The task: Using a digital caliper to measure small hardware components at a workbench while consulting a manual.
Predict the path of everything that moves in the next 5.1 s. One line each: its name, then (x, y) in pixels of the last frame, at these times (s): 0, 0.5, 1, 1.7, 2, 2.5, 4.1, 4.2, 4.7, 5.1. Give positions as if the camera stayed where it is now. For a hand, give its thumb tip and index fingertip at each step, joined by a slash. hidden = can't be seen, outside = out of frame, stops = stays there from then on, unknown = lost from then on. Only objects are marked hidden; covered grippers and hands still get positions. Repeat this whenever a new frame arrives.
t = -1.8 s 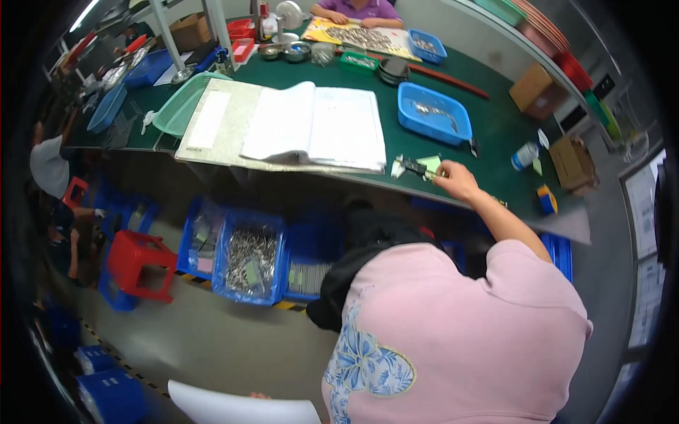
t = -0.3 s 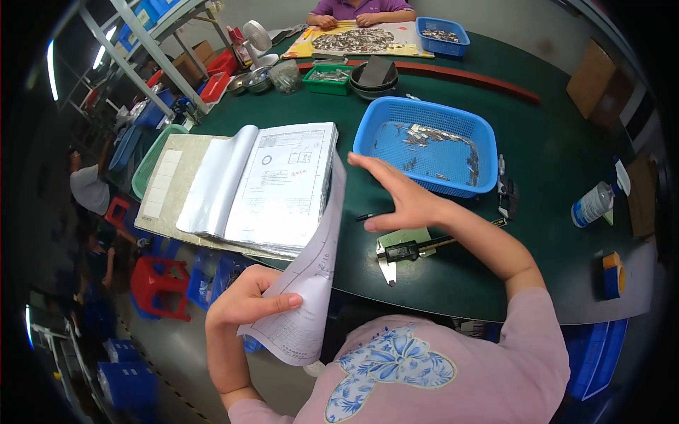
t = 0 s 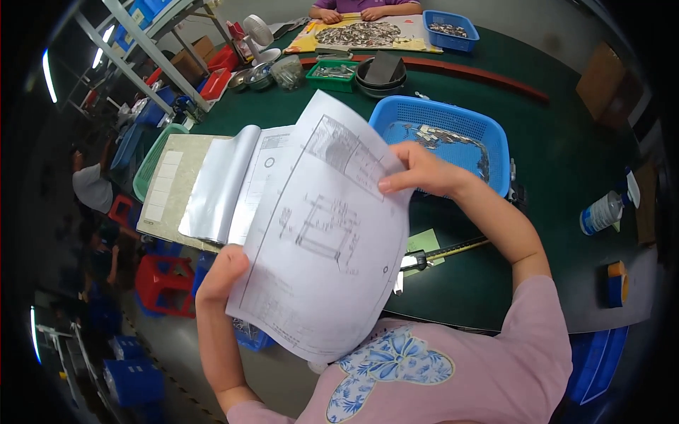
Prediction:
digital caliper: (416, 261) (416, 261) (416, 261) (416, 261) (416, 261) (418, 264) (423, 254) (417, 269) (431, 253) (415, 278)
technical drawing sheet: (321, 228) (415, 152) (364, 82) (298, 197) (288, 190) stops
clear plastic binder sleeve: (261, 175) (298, 198) (299, 193) (275, 182) (288, 195) stops
left hand: (249, 252)/(271, 252) (294, 149)/(291, 142) (280, 144)/(277, 147) (273, 143)/(266, 139) (327, 193)/(324, 186) (411, 138)/(412, 140) (353, 219)/(350, 215) (338, 263)/(337, 259) (361, 289)/(362, 281) (367, 291)/(360, 287)
right hand: (383, 190)/(364, 174) (479, 128)/(474, 113) (436, 56)/(433, 50) (304, 138)/(308, 123) (353, 121)/(349, 110) (429, 278)/(424, 249) (431, 271)/(428, 242) (433, 281)/(424, 254) (440, 270)/(455, 252) (430, 290)/(444, 267)

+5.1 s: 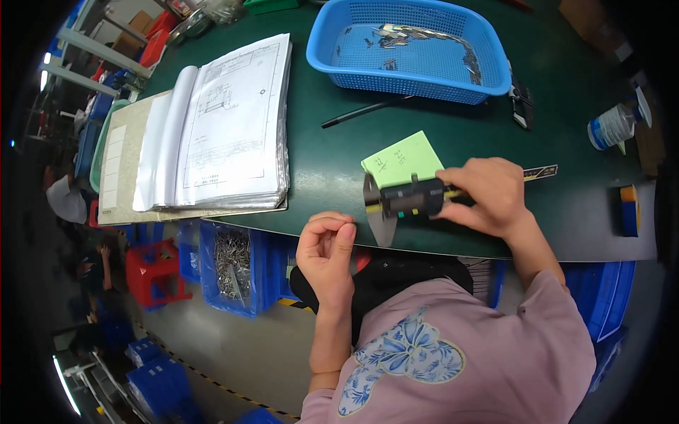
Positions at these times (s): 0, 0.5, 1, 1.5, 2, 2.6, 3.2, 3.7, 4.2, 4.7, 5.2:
digital caliper: (412, 198) (408, 195) (401, 199) (432, 190) (429, 184) (420, 202) (407, 202) (438, 170) (433, 182) (432, 184) (434, 191)
small metal pin: hidden hidden hidden (358, 229) (367, 234) (366, 240) (365, 244) (358, 241) (366, 248) (366, 251) (371, 255)
left hand: (349, 225)/(339, 221) (341, 232)/(332, 230) (339, 237)/(331, 231) (356, 234)/(343, 226) (365, 239)/(331, 212) (364, 243)/(326, 214) (364, 248)/(346, 227) (363, 243)/(354, 242) (369, 248)/(360, 252) (370, 249)/(361, 253) (375, 259)/(364, 258)
right hand: (435, 213)/(448, 178) (433, 211)/(456, 181) (430, 209)/(460, 184) (439, 207)/(471, 181) (446, 198)/(446, 158) (437, 212)/(438, 171) (434, 211)/(451, 188) (450, 195)/(455, 163) (445, 202)/(452, 173) (446, 205)/(452, 173) (445, 210)/(453, 176)

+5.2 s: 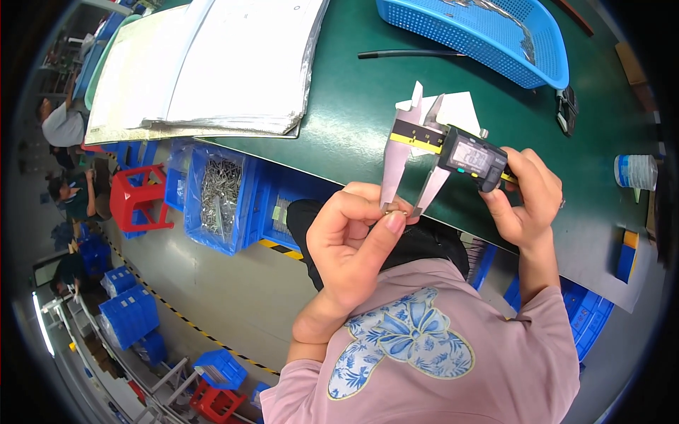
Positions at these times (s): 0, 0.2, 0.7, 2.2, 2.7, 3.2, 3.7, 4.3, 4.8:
digital caliper: (473, 159) (471, 160) (461, 157) (446, 155) (439, 156) (449, 148) (460, 141) (475, 144) (473, 139)
small metal pin: (394, 212) (392, 213) (392, 213) (382, 208) (379, 205) (391, 190) (398, 182) (392, 193) hidden
left hand: (396, 218)/(384, 214) (393, 218)/(383, 216) (391, 219)/(378, 216) (379, 210)/(372, 194) (374, 208)/(368, 194) (388, 196)/(384, 186) (396, 191)/(388, 179) (395, 196)/(382, 189) unknown
right hand: (478, 184)/(497, 150) (477, 185)/(497, 153) (476, 185)/(502, 155) (466, 182)/(497, 168) (465, 184)/(493, 169) (467, 178)/(492, 164) (478, 173)/(498, 155) (485, 175)/(505, 152) (483, 171)/(503, 151)

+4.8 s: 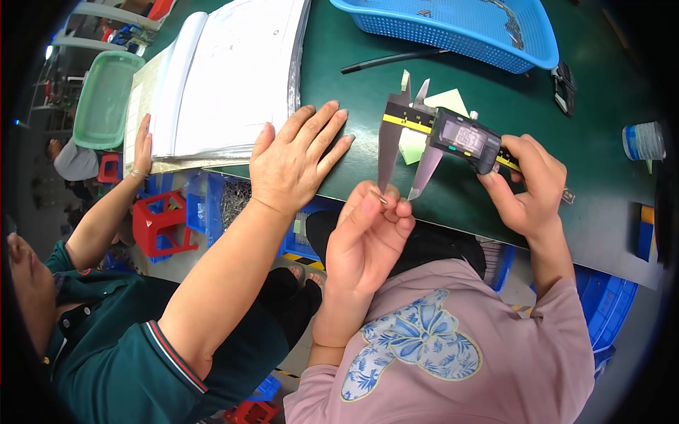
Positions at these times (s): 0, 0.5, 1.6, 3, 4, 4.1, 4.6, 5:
small metal pin: hidden hidden (389, 194) (381, 200) (383, 217) (383, 217) (378, 215) (365, 209)

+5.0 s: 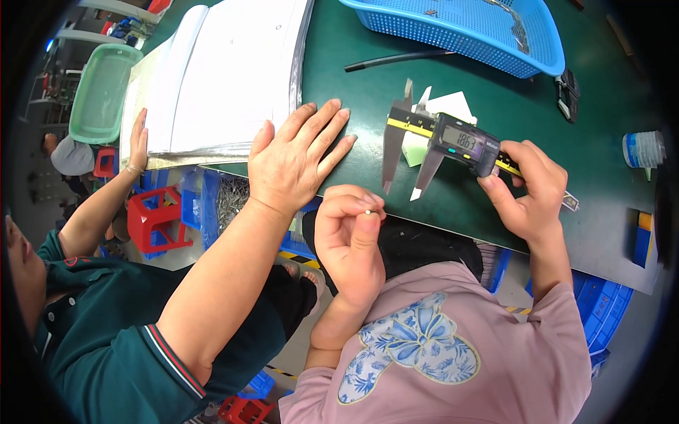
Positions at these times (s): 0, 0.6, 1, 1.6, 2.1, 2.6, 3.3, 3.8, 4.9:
digital caliper: (465, 142) (460, 153) (460, 154) (456, 154) (443, 153) (453, 148) (465, 136) (458, 135) hidden
small metal pin: (368, 212) (392, 208) (391, 211) (391, 211) (386, 206) (397, 197) (407, 176) stops
left hand: (373, 214)/(364, 206) (383, 215)/(378, 202) (380, 218)/(378, 205) (380, 219)/(378, 205) (382, 219)/(376, 194) (397, 207)/(386, 194) (403, 185)/(399, 176) (399, 180)/(396, 173) (402, 178)/(398, 171)
right hand: (479, 175)/(499, 151) (477, 183)/(492, 153) (476, 183)/(492, 155) (469, 186)/(498, 165) (468, 181)/(496, 163) (472, 179)/(496, 161) (482, 169)/(504, 154) (476, 169)/(500, 155) unknown

